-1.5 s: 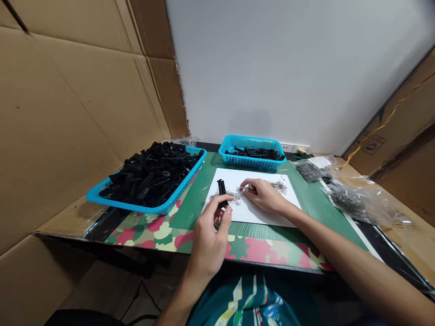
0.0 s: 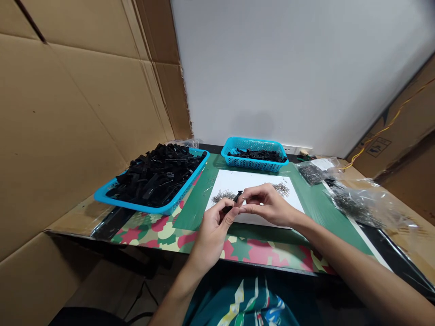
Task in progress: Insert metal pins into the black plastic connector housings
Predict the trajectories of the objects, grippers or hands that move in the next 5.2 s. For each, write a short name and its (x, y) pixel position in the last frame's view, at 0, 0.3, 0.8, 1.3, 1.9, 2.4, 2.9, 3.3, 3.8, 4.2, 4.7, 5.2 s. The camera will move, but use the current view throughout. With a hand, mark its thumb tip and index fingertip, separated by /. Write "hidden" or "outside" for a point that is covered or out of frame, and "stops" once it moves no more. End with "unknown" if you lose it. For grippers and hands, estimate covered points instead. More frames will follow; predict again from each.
black plastic connector housing: (233, 202) (230, 200) (230, 198) (226, 196) (234, 199) (239, 201) (242, 206) (245, 212) (245, 213) (242, 215) (246, 207) (248, 189)
thin metal pin: hidden hidden hidden (251, 227) (248, 232) (250, 218) (259, 210) (256, 201) (251, 189) (249, 193) (258, 179) hidden
left hand: (240, 204)/(241, 212) (237, 203)/(234, 212) (236, 204)/(236, 212) (229, 203)/(226, 187) (232, 208)/(234, 189) (232, 206)/(241, 195) (241, 211)/(239, 201) (242, 215)/(244, 213) (242, 218)/(245, 215) (242, 218)/(246, 215) (242, 213)/(244, 208) (239, 205)/(236, 191)
right hand: (238, 211)/(238, 210) (239, 208)/(238, 211) (239, 207)/(240, 211) (250, 206)/(242, 211) (245, 213)/(240, 218) (248, 207)/(239, 210) (252, 204)/(247, 208) (255, 201)/(245, 205) (242, 199)/(246, 202) (241, 202)/(246, 209) (254, 186)/(251, 188) (259, 188)/(259, 188)

